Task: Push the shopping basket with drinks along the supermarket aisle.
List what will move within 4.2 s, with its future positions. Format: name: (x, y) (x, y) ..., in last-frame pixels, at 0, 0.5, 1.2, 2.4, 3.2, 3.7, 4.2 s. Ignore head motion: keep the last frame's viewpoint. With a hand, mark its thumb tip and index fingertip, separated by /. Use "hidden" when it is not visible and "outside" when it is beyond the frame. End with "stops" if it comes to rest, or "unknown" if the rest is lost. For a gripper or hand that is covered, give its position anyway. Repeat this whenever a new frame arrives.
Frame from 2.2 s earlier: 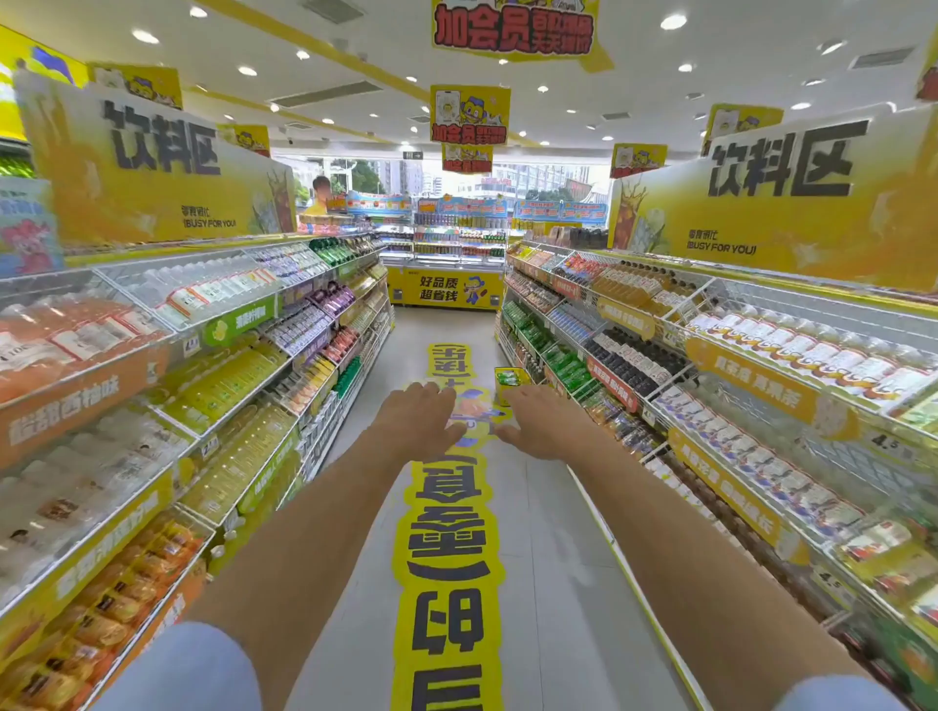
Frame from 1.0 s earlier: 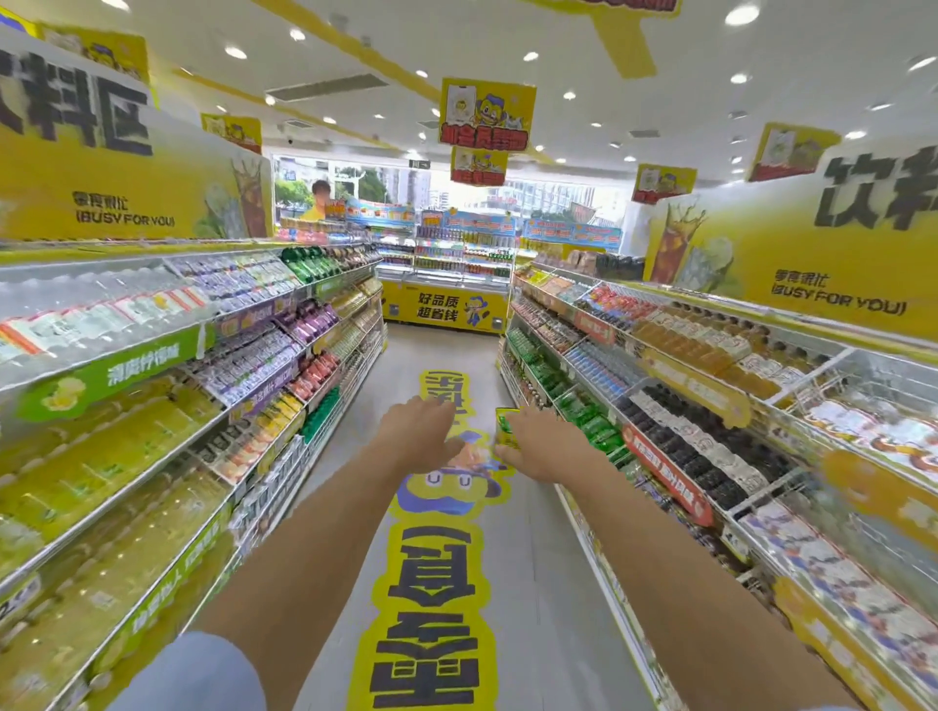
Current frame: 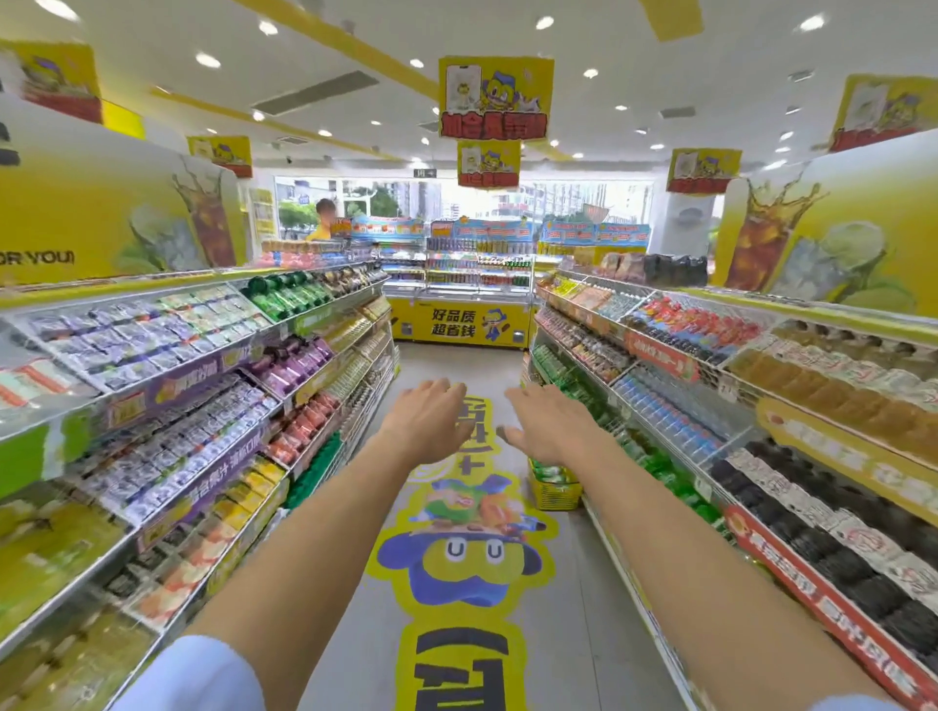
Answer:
left hand: (473, 419)/(457, 395) (462, 382)/(453, 371) (446, 343)/(441, 336) (464, 305)/(462, 302) (502, 297)/(501, 294) (551, 314)/(555, 313) (571, 329)/(575, 329)
right hand: (500, 426)/(514, 398) (480, 388)/(490, 371) (464, 347)/(474, 338) (474, 309)/(482, 305) (512, 302)/(520, 298) (558, 320)/(567, 319) (573, 334)/(582, 334)

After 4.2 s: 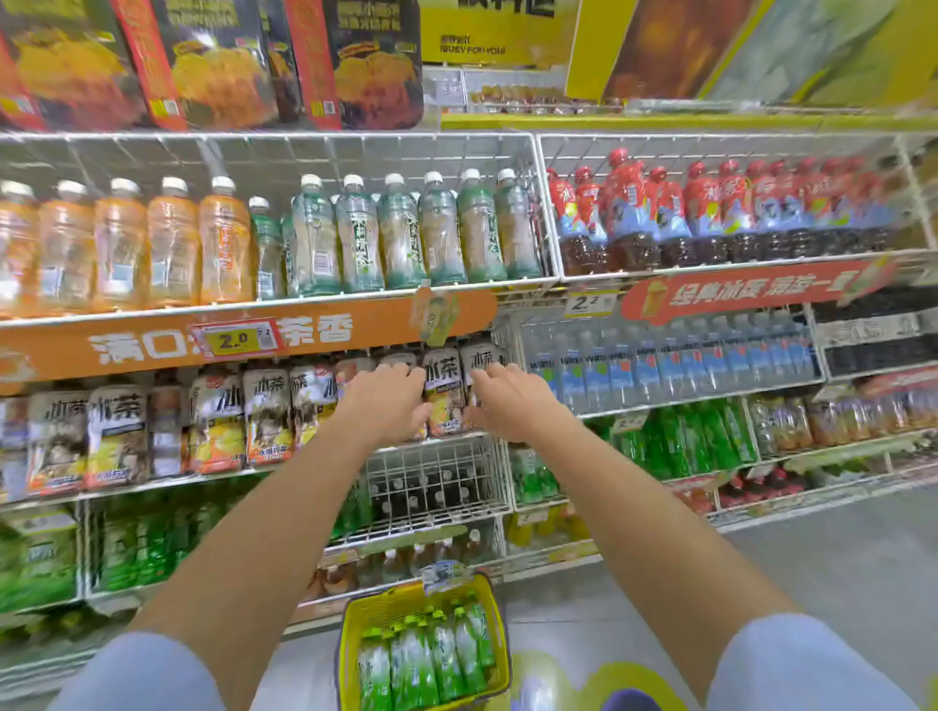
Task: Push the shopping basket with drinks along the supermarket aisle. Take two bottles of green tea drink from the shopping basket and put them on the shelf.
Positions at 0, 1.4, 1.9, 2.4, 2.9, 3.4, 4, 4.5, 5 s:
green tea bottle with lime cap: hidden (413, 672) (414, 669) (416, 657) (413, 601) (408, 541) (392, 500) (381, 492) (380, 490)
green tea bottle with lime cap: hidden (443, 662) (442, 662) (439, 648) (439, 597) (435, 543) (418, 492) (402, 487) (400, 485)
left hand: (432, 401)/(413, 389) (415, 630)/(404, 624) (424, 641)/(405, 631) (418, 629)/(406, 617) (414, 575)/(399, 556) (410, 510)/(395, 493) (399, 467)/(390, 460) (381, 465)/(379, 464) (380, 457)/(373, 465)
right hand: (470, 404)/(482, 382) (436, 636)/(448, 620) (428, 646)/(443, 625) (428, 632)/(441, 599) (426, 589)/(435, 546) (424, 527)/(432, 493) (406, 479)/(417, 456) (390, 479)/(398, 465) (389, 470)/(395, 469)

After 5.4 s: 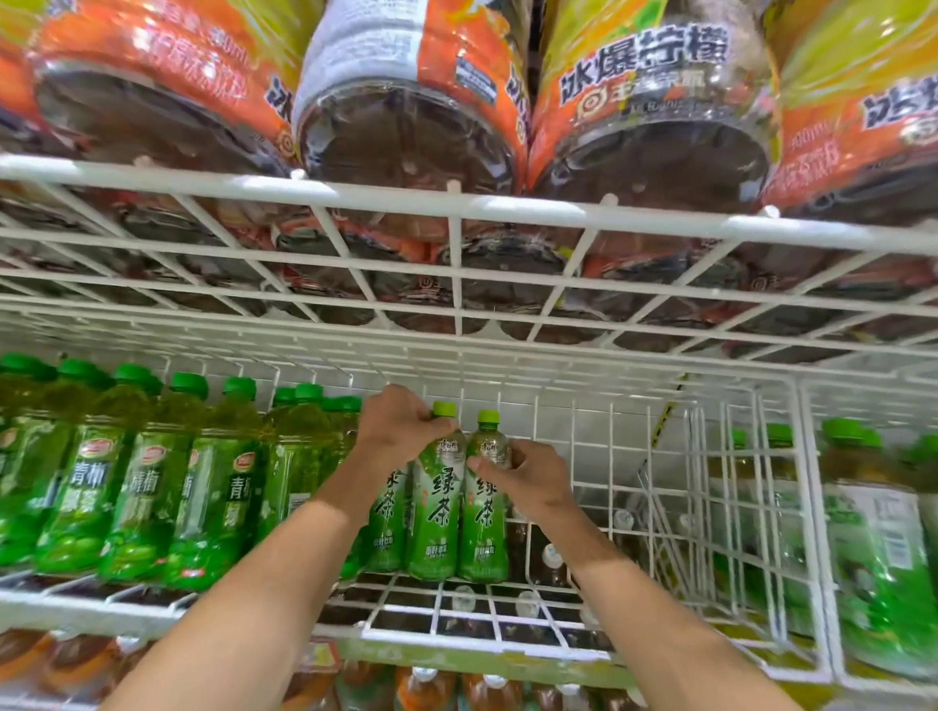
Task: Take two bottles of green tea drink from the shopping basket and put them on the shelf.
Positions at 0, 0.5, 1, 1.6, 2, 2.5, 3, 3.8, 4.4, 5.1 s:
left hand: (453, 420)/(422, 437) (457, 420)/(421, 427) (451, 416)/(428, 432) (474, 521)/(448, 506) (533, 695)/(463, 623) outside outside outside outside outside
right hand: (470, 458)/(485, 458) (473, 460)/(487, 460) (472, 463)/(492, 465) (492, 533)/(515, 488) outside/(598, 584) outside outside outside outside outside

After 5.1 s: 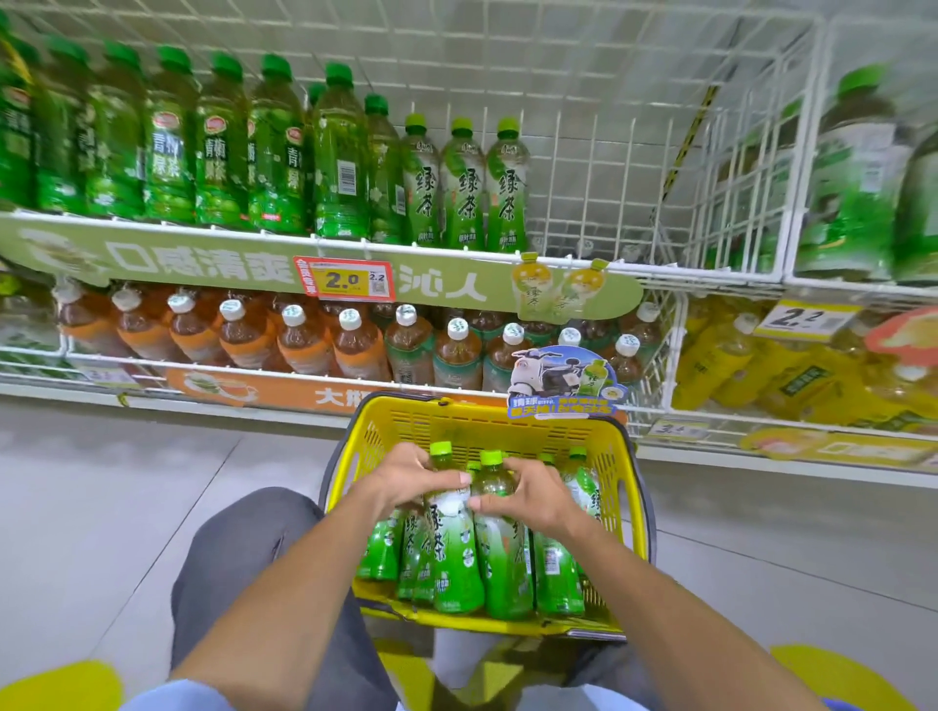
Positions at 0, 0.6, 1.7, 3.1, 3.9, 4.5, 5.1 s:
green tea bottle with lime cap: (453, 531) (461, 521) (552, 75) (561, 183) (561, 198) (571, 194) (571, 194)
green tea bottle with lime cap: (501, 538) (514, 533) (637, 86) (606, 195) (607, 195) (618, 197) (618, 197)
left hand: (473, 476)/(435, 481) (479, 485)/(450, 443) (606, 2)/outside (579, 159)/(539, 142) (584, 165)/(548, 142) (584, 114)/(548, 122) (590, 103)/(522, 101)
right hand: (463, 502)/(504, 457) (492, 513)/(526, 453) (590, 27)/(635, 11) (582, 159)/(594, 165) (590, 142)/(609, 169) (608, 130)/(634, 139) (615, 105)/(640, 75)

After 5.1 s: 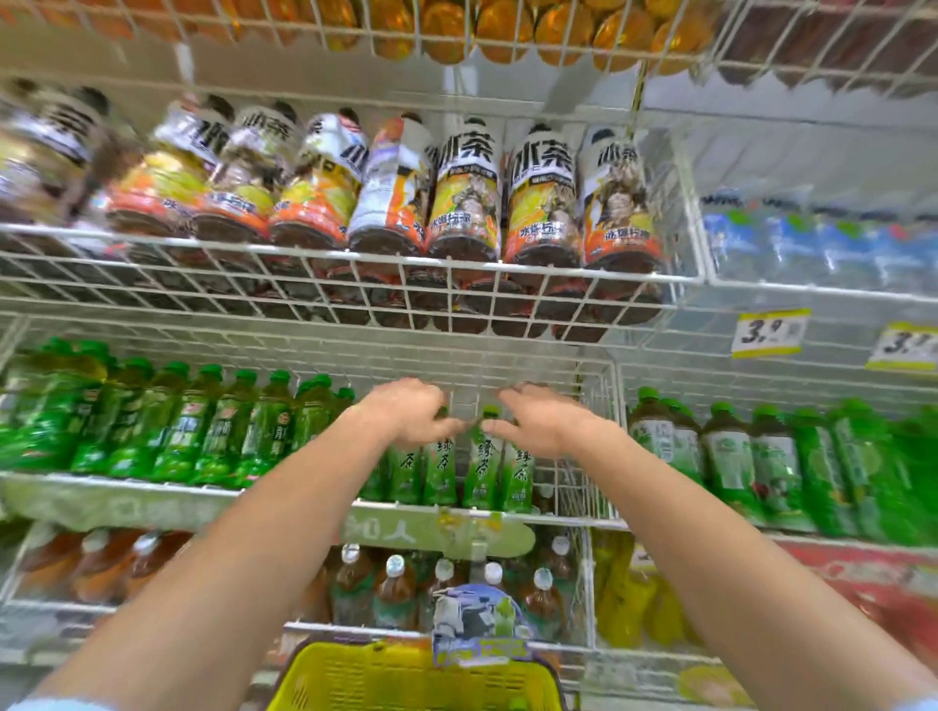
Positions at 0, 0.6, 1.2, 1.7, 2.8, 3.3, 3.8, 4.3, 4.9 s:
green tea bottle with lime cap: hidden hidden outside outside outside outside (438, 556) (451, 442) (455, 440)
green tea bottle with lime cap: hidden hidden hidden outside outside outside (494, 573) (498, 444) (502, 443)
left hand: (467, 422)/(432, 414) (438, 550)/(405, 525) outside outside outside outside/(401, 693) (473, 526)/(448, 506) (491, 408)/(441, 382) (473, 419)/(447, 398)
right hand: (482, 423)/(503, 399) (442, 561)/(455, 516) outside/(449, 704) outside outside outside/(447, 699) (476, 548)/(490, 491) (484, 415)/(513, 372) (483, 419)/(509, 404)

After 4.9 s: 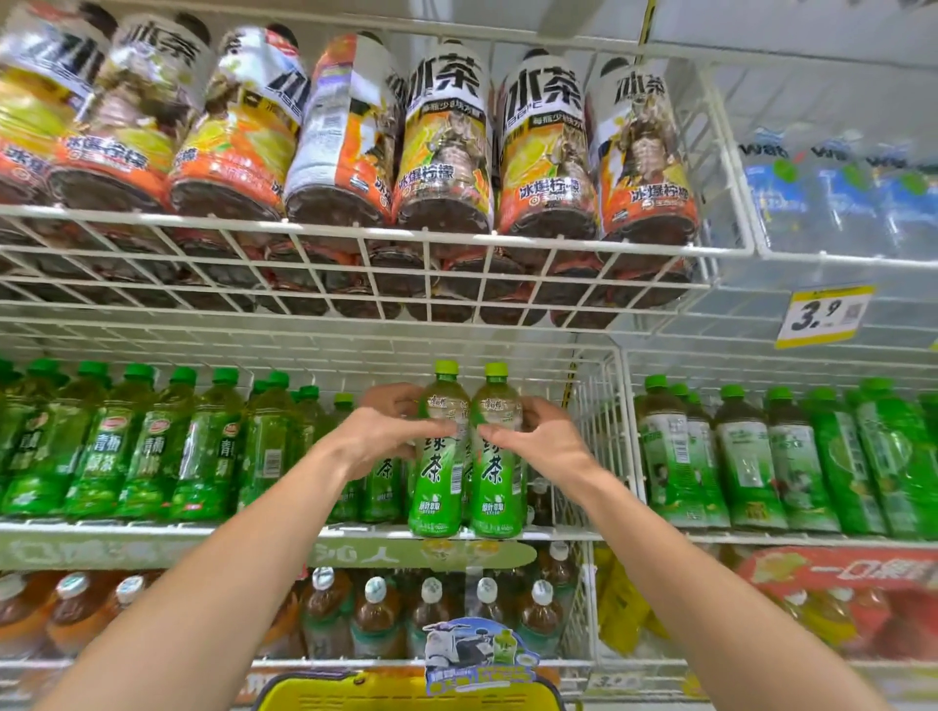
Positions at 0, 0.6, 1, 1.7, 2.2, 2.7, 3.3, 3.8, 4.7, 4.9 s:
green tea bottle with lime cap: (440, 453) (493, 451) (496, 452) (495, 456) stops
green tea bottle with lime cap: (497, 454) (541, 455) (545, 459) (543, 463) (544, 464) (546, 464) (551, 473) stops
left hand: (462, 432)/(428, 399) (516, 434)/(497, 425) (523, 427)/(490, 423) (518, 433)/(480, 432) (518, 431)/(489, 429) (518, 431)/(485, 427) (505, 437)/(465, 431) (464, 489)/(410, 468) outside outside
right hand: (474, 429)/(502, 404) (524, 426)/(545, 412) (531, 436)/(534, 425) (530, 432)/(544, 423) (535, 435)/(544, 431) (532, 437)/(549, 439) (537, 439)/(551, 405) (546, 497)/(560, 432) outside/(482, 694) outside

